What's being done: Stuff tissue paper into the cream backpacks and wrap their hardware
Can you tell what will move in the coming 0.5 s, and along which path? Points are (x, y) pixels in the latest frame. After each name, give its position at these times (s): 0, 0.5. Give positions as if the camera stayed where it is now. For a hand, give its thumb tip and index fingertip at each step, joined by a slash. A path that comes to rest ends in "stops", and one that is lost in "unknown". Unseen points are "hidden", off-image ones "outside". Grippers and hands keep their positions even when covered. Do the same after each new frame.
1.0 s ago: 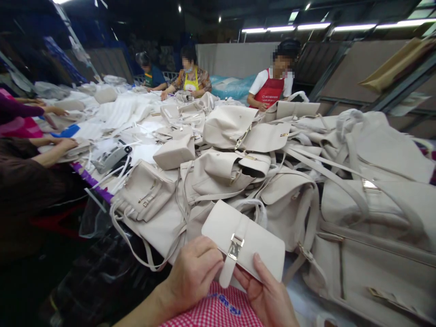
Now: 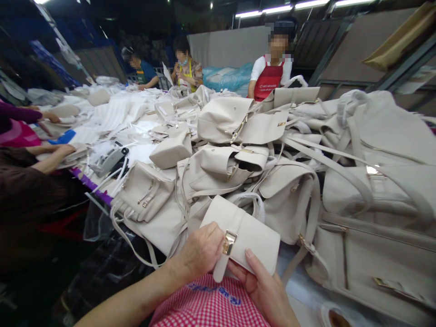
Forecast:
left hand: (221, 238)/(222, 247) (168, 243)/(173, 248)
right hand: (248, 248)/(243, 229) (256, 239)/(249, 227)

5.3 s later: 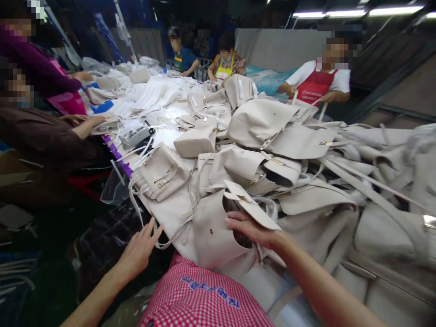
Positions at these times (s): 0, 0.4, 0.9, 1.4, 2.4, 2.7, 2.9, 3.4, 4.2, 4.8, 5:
cream backpack with gold clasp: hidden (239, 230) (245, 227) (245, 225) (239, 220) (237, 223) stops
left hand: (158, 245)/(167, 239) (261, 274)/(278, 280) (269, 258)/(269, 270) (270, 260)/(269, 270) (271, 257)/(267, 266) (266, 260)/(263, 267) (264, 258)/(262, 265) (258, 263)/(262, 269) (262, 256)/(264, 264) (261, 257)/(262, 268) (264, 261)/(261, 270)

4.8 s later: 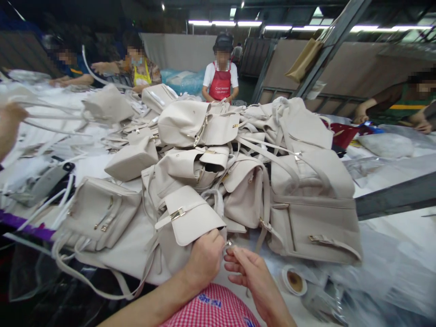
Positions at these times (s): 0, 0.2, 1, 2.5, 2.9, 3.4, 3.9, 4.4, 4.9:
cream backpack with gold clasp: (189, 229) (188, 230) (188, 227) (190, 220) (190, 218) (189, 223) (186, 239) (201, 238) (220, 243)
left hand: (220, 245)/(223, 254) (222, 247)/(223, 256) (224, 243)/(221, 254) (220, 239)/(220, 247) (218, 236)/(218, 245) (222, 242)/(230, 247) (164, 211)/(167, 209) (187, 238)/(182, 254) (204, 248)/(198, 258)
right hand: (233, 245)/(228, 253) (228, 244)/(227, 256) (236, 247)/(233, 241) (230, 242)/(222, 241) (236, 259)/(235, 267) (241, 260)/(242, 267) (223, 244)/(214, 250) (219, 206)/(217, 210) (272, 300)/(263, 290)

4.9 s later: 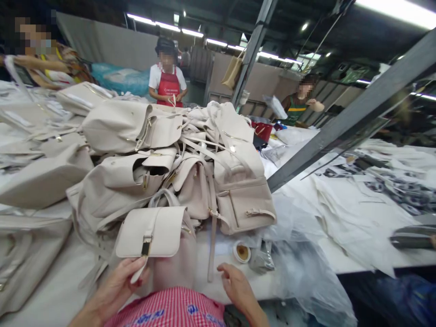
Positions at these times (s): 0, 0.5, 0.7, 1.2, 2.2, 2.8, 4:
cream backpack with gold clasp: (162, 247) (164, 249) (161, 251) (160, 248) (162, 252) (152, 253) (155, 255)
white tissue paper sheet: hidden hidden hidden hidden (224, 251) (211, 262) (207, 274)
left hand: (147, 258)/(143, 271) (152, 260)/(150, 265) (149, 260)/(148, 263) (151, 257)/(151, 262) (151, 272)/(154, 280) (198, 277)/(203, 257) (114, 257)/(126, 265)
right hand: (223, 280)/(216, 274) (225, 257)/(220, 247) (229, 262)/(229, 251) (224, 257)/(219, 248) (222, 248)/(222, 253) (226, 269)/(219, 257) (205, 263)/(208, 266)

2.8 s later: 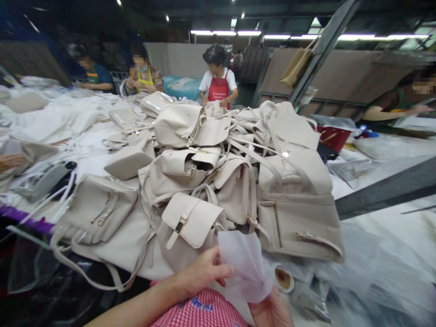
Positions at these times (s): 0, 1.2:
white tissue paper sheet: (245, 266) (237, 277)
left hand: (232, 274)/(238, 258) (165, 227)/(170, 237)
right hand: (262, 281)/(254, 265) (237, 266)/(238, 270)

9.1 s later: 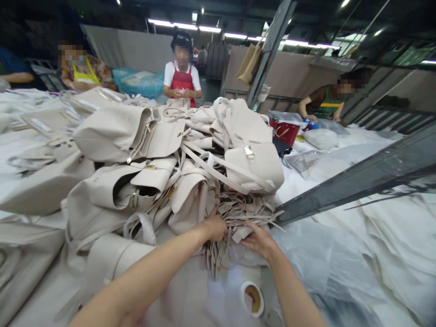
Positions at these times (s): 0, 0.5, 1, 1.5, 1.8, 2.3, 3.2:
cream backpack with gold clasp: (119, 268) (132, 305) (125, 297) (126, 302) (117, 305) (106, 322) (111, 318)
bundle of cream drawstrings: (240, 223) (239, 233) stops
single cream drawstring: hidden hidden (222, 259) (178, 313) outside outside outside
left hand: (222, 235)/(225, 240) (101, 272)/(118, 264) (64, 270)/(82, 262) (120, 230)/(130, 230) (105, 244)/(115, 248) (90, 282)/(106, 279) (76, 326)/(82, 320)
right hand: (245, 220)/(246, 221) (226, 256)/(227, 259) (215, 262)/(215, 266) (145, 322)/(148, 319) (112, 302)/(97, 300) (101, 323)/(91, 324) outside

